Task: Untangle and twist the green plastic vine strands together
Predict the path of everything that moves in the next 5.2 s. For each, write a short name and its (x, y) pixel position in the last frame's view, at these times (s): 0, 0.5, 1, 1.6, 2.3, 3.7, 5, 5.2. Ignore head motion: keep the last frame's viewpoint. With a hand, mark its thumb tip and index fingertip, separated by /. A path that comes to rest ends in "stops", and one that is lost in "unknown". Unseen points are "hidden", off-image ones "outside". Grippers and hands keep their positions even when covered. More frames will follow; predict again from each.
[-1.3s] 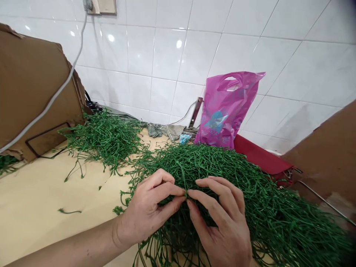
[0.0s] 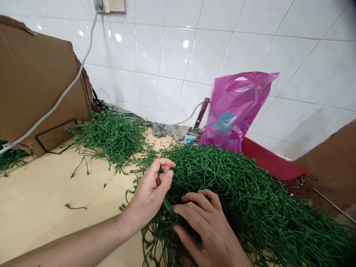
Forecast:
green plastic vine sprig: (169, 203) (184, 184) (188, 182) (197, 182) (188, 177) (188, 174) (185, 183) (185, 187)
left hand: (172, 172)/(175, 170) (179, 175)/(179, 180) (179, 177)/(179, 181) (185, 182)/(184, 190) (177, 177)/(173, 183) (179, 180)/(177, 185) (178, 179)/(177, 181) (177, 181)/(182, 185)
right hand: (177, 219)/(173, 210) (221, 185)/(218, 181) (214, 190)/(210, 184) (201, 179)/(198, 181) (203, 178)/(201, 178) (227, 164)/(224, 157) (198, 181)/(190, 186) (193, 183)/(187, 196)

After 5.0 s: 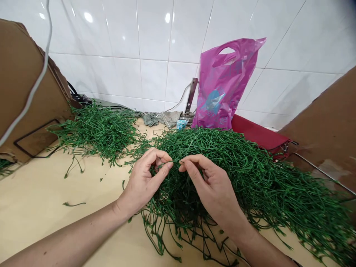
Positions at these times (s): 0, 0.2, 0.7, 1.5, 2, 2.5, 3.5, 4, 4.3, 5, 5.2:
green plastic vine sprig: (176, 165) (176, 168) (179, 172) (189, 176) (171, 154) (178, 163) (179, 170) (177, 170) (173, 164) (177, 172) (174, 172)
left hand: (169, 162)/(169, 165) (168, 165)/(173, 167) (175, 169)/(175, 173) (183, 176)/(177, 182) (169, 152)/(166, 150) (177, 164)/(177, 168) (185, 165)/(181, 175) (181, 167)/(176, 175) (174, 161)/(171, 168) (181, 168)/(176, 180) (180, 169)/(177, 176)
right hand: (187, 161)/(181, 167) (182, 163)/(178, 177) (187, 175)/(188, 182) (201, 149)/(199, 150) (205, 154)/(198, 151) (186, 160)/(181, 162) (183, 163)/(185, 169) (183, 164)/(184, 168) (186, 160)/(182, 154) (181, 169)/(182, 178) (186, 165)/(185, 173)

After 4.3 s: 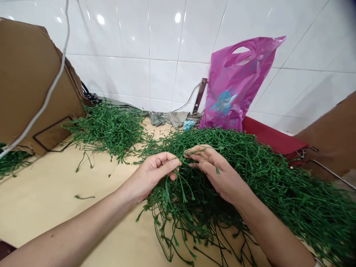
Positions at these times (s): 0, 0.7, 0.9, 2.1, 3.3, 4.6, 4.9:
green plastic vine sprig: (181, 165) (185, 173) (182, 172) (179, 168) (181, 168) (168, 161) (175, 165)
left hand: (183, 161)/(179, 169) (190, 169)/(184, 180) (190, 170)/(185, 176) (186, 172)/(182, 164) (187, 171)/(182, 167) (178, 158)/(182, 162) (184, 168)/(189, 164)
right hand: (195, 160)/(191, 155) (189, 170)/(190, 179) (195, 166)/(193, 174) (187, 166)/(183, 172) (189, 167)/(185, 167) (193, 162)/(187, 148) (185, 168)/(179, 160)

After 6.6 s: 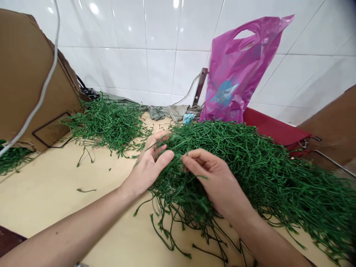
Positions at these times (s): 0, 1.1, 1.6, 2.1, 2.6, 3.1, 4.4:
green plastic vine sprig: (178, 157) (174, 145) (181, 152) (186, 166) (181, 162) (180, 161) (181, 166)
left hand: (174, 151)/(174, 137) (174, 147)/(176, 151) (176, 155)/(180, 163) (185, 170)/(177, 176) (184, 163)/(183, 165) (183, 157)/(181, 163) (183, 161)/(179, 168)
right hand: (180, 159)/(182, 168) (206, 144)/(203, 136) (205, 147)/(196, 146) (191, 164)/(194, 165) (189, 167)/(187, 161) (187, 163)/(186, 166) (189, 161)/(184, 166)

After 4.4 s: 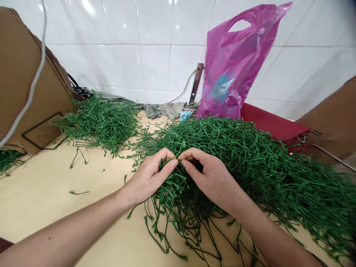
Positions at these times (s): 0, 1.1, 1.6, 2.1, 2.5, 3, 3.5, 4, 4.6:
green plastic vine sprig: (175, 165) (162, 171) (170, 160) (173, 161) (174, 164) (175, 165) (175, 166) (188, 183) (172, 158)
left hand: (177, 160)/(174, 167) (172, 153)/(167, 173) (175, 153)/(174, 157) (182, 161)/(173, 164) (178, 163)/(175, 165) (178, 164)/(173, 170) (180, 162)/(174, 170) (191, 178)/(180, 182) (182, 159)/(172, 159)
right hand: (183, 160)/(178, 164) (194, 151)/(195, 167) (181, 156)/(177, 157) (183, 158)/(182, 161) (182, 162)/(180, 161) (181, 163)/(181, 169) (185, 158)/(186, 163) (187, 150)/(187, 153) (181, 154)/(181, 151)

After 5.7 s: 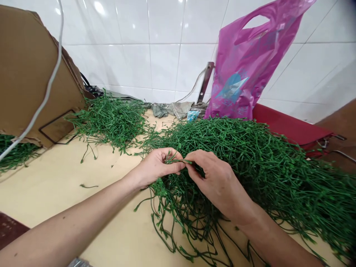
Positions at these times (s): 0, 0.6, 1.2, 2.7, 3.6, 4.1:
green plastic vine sprig: (178, 161) (178, 163) (167, 159) (178, 158) stops
left hand: (187, 168)/(181, 166) (182, 169)/(179, 168) (173, 138)/(179, 144) (187, 156)/(182, 156) stops
right hand: (191, 164)/(184, 170) (186, 168)/(187, 170) (194, 153)/(192, 149) (192, 156)/(190, 162) (187, 155)/(189, 162) (187, 155)/(189, 162)

